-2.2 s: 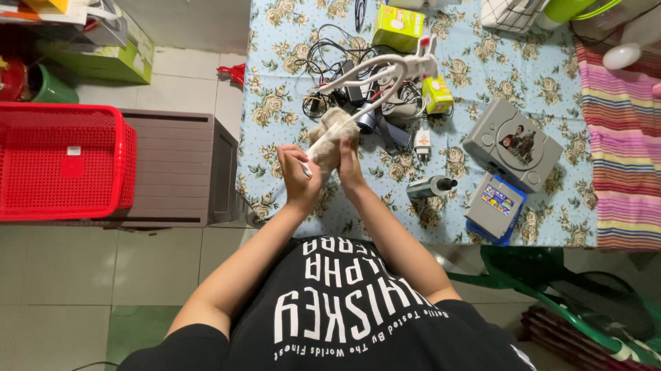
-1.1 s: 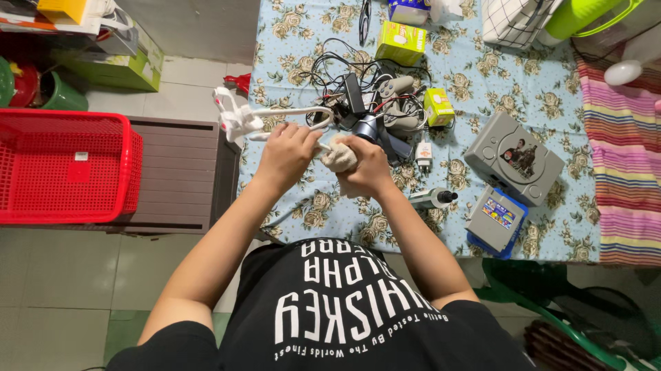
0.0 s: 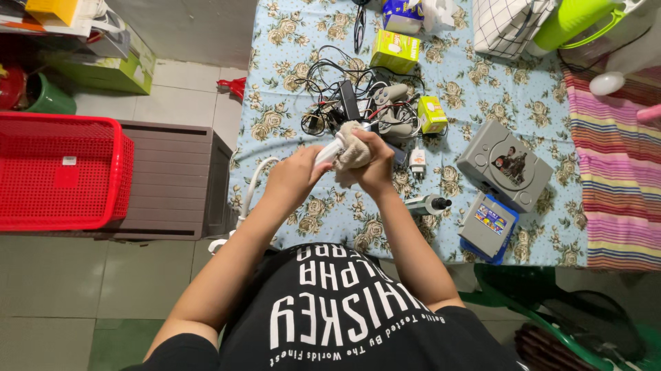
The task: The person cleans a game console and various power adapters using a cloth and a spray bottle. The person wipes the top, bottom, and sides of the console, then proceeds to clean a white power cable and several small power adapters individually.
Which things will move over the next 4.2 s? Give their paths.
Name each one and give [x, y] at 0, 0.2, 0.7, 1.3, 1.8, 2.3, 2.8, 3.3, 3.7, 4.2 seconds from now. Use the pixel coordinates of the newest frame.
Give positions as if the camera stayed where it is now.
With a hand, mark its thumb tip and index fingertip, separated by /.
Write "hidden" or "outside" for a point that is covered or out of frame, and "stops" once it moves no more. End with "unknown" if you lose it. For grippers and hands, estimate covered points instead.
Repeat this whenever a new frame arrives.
white gooseneck phone holder: [294, 170] [289, 164] [302, 168] [335, 164] [341, 157] [321, 168] [309, 170] [298, 175] [293, 152] [304, 142]
beige cloth: [352, 151] [385, 145] [365, 160] [366, 173] [341, 141] [331, 167] [303, 195] [309, 202] [309, 180] [307, 182]
left hand: [331, 164]/[322, 148] [319, 155]/[310, 148] [342, 186]/[333, 162] [333, 169]/[337, 157] [347, 186]/[332, 133] [334, 148]/[340, 123] [335, 135]/[338, 114] [308, 122]/[312, 115] [287, 133]/[273, 119] [299, 105]/[311, 109]
right hand: [342, 159]/[354, 137] [387, 147]/[395, 123] [360, 142]/[352, 146] [411, 141]/[380, 129] [338, 148]/[345, 130] [319, 162]/[321, 144] [295, 211]/[302, 192] [299, 216]/[300, 202] [302, 187]/[306, 174] [306, 197]/[311, 186]

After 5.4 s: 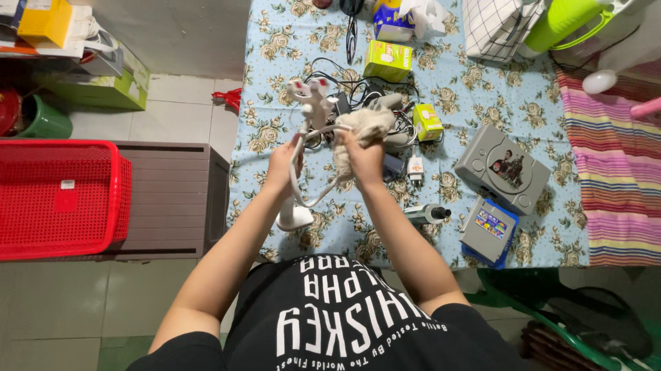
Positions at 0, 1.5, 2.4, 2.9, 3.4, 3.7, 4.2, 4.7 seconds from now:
white gooseneck phone holder: [299, 155] [305, 151] [324, 138] [329, 156] [330, 183] [328, 190] [328, 199] [327, 198]
beige cloth: [359, 134] [343, 162] [348, 159] [352, 172] [354, 178] [372, 149] [372, 157] [384, 156]
left hand: [295, 133]/[301, 152] [286, 135]/[294, 145] [320, 156]/[317, 161] [323, 144]/[312, 142] [330, 155]/[320, 131] [338, 157]/[333, 139] [342, 167]/[338, 153] [349, 188]/[345, 160]
right hand: [343, 134]/[342, 135] [335, 174]/[338, 154] [342, 149]/[339, 151] [351, 154]/[343, 161] [390, 157]/[371, 152] [390, 166]/[375, 143] [365, 149]/[362, 148] [405, 137]/[386, 147]

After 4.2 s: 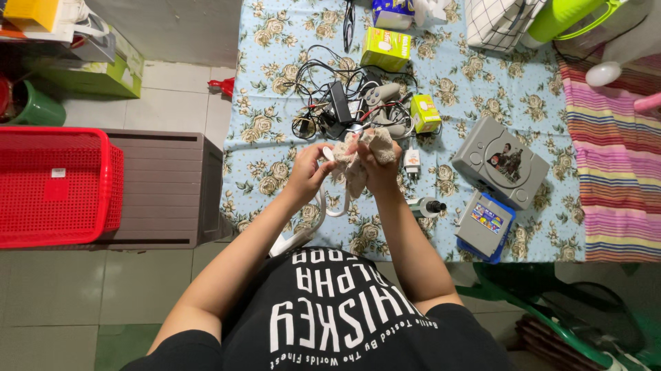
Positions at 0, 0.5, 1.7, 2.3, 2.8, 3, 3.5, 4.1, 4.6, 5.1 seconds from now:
white gooseneck phone holder: [322, 196] [322, 195] [317, 202] [319, 193] [331, 184] [334, 184] [343, 186] [344, 186] [347, 188] [341, 189]
beige cloth: [367, 155] [379, 154] [348, 172] [360, 146] [360, 115] [353, 110] [386, 129] [367, 156] [377, 149] [367, 167]
left hand: [336, 164]/[333, 150] [343, 185]/[340, 157] [330, 192]/[331, 154] [329, 166]/[325, 129] [311, 118]/[322, 145] [318, 133]/[325, 157] [325, 140]/[342, 168] [323, 133]/[329, 146] [345, 164]/[329, 129] [343, 167]/[324, 146]
right hand: [360, 146]/[357, 145] [400, 134]/[381, 144] [340, 191]/[334, 159] [370, 137]/[363, 133] [358, 113]/[354, 113] [362, 108]/[354, 104] [408, 134]/[389, 125] [357, 153]/[359, 137] [372, 139]/[378, 133] [368, 152]/[362, 149]

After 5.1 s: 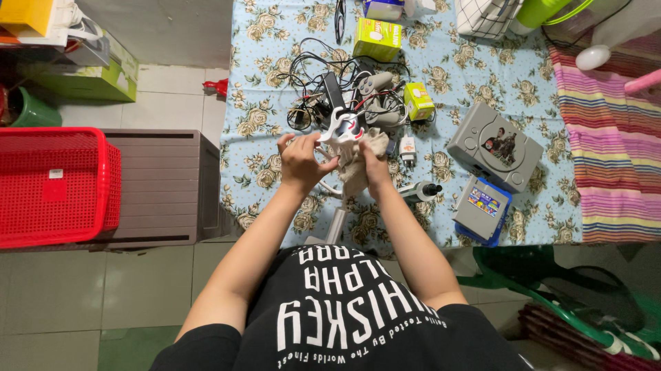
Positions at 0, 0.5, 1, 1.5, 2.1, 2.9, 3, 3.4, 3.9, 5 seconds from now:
white gooseneck phone holder: [338, 180] [334, 187] [335, 185] [334, 187] [339, 191] [346, 190] [347, 187] [347, 181] [330, 171] [313, 176]
beige cloth: [364, 158] [366, 131] [379, 154] [370, 175] [348, 134] [364, 134] [375, 126] [365, 140] [357, 147] [329, 160]
left hand: [339, 158]/[319, 137] [338, 160]/[324, 150] [337, 171]/[330, 159] [338, 173]/[328, 166] [338, 178]/[337, 169] [344, 182]/[344, 174] [339, 180]/[340, 171] [344, 171]/[344, 165] [328, 160]/[323, 146] [312, 140]/[290, 117]
right hand: [363, 142]/[358, 141] [368, 131]/[366, 126] [365, 174]/[367, 157] [361, 187]/[355, 166] [354, 135]/[346, 111] [374, 103]/[367, 106] [391, 101]/[377, 100] [366, 121]/[366, 118] [349, 140]/[354, 127] [325, 158]/[326, 140]

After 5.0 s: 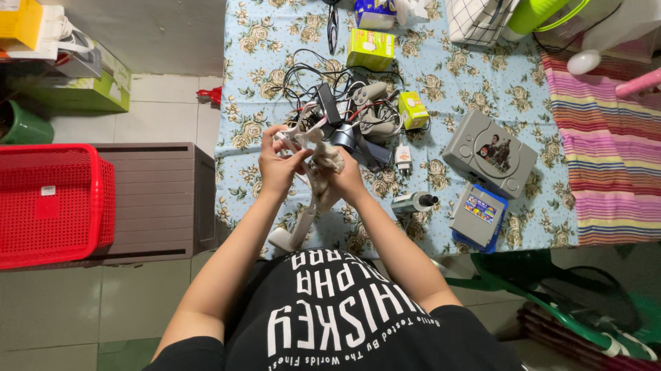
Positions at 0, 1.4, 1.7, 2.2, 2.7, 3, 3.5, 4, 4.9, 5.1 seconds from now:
white gooseneck phone holder: [309, 185] [290, 150] [378, 141] [493, 179] [466, 173] [472, 174] stops
beige cloth: [325, 168] [351, 197] stops
white charger with cable: [403, 157] [403, 157] [403, 157] [403, 157] [403, 157] [411, 157] [400, 130] [325, 156] [326, 173] [333, 177]
spray bottle with black nozzle: [412, 203] [412, 203] [412, 203] [412, 203] [412, 203] [412, 203] [412, 203] [439, 205] [370, 230] [369, 228]
left hand: [307, 150]/[285, 128] [269, 131]/[268, 136] [337, 125]/[343, 115] [423, 166]/[428, 158] [435, 185]/[439, 172] [433, 175]/[452, 163] [441, 142]/[445, 125] [358, 173]/[343, 151] [311, 172]/[324, 164] [327, 177]/[337, 169]
right hand: [321, 168]/[321, 150] [323, 219]/[326, 196] [387, 216]/[395, 196] [501, 221]/[504, 210] [473, 203]/[477, 197] [491, 207]/[507, 190] [504, 207]/[516, 195] [444, 202]/[470, 189] [358, 214]/[371, 186] [356, 209]/[371, 190]

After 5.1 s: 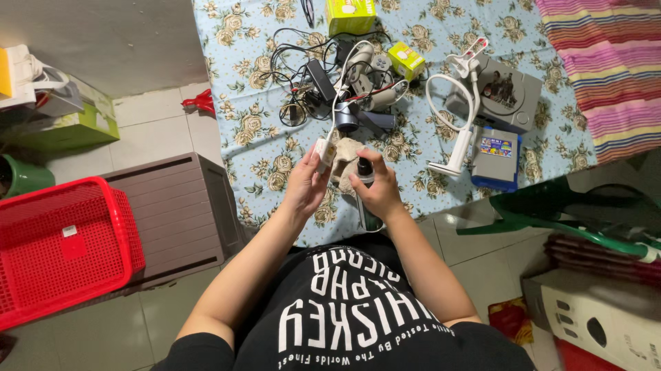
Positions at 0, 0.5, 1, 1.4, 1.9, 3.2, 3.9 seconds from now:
beige cloth: [346, 163] [346, 163] [344, 161] [323, 151] [341, 128] [338, 134] [332, 142]
white charger with cable: [324, 153] [323, 159] [318, 162] [328, 158] [340, 152] [326, 136] [319, 143]
spray bottle with black nozzle: [369, 194] [406, 160] stops
left hand: [314, 152]/[323, 142] [314, 153]/[333, 144] [311, 160]/[319, 145] [328, 163]/[324, 146] [340, 163]/[336, 137] [323, 141]/[313, 128] [321, 149]/[317, 128]
right hand: [350, 176]/[360, 154] [393, 154]/[424, 130] [344, 182]/[345, 163] [332, 170]/[324, 146] [358, 123]/[340, 121] [335, 136]/[335, 129] [335, 149]/[337, 117]

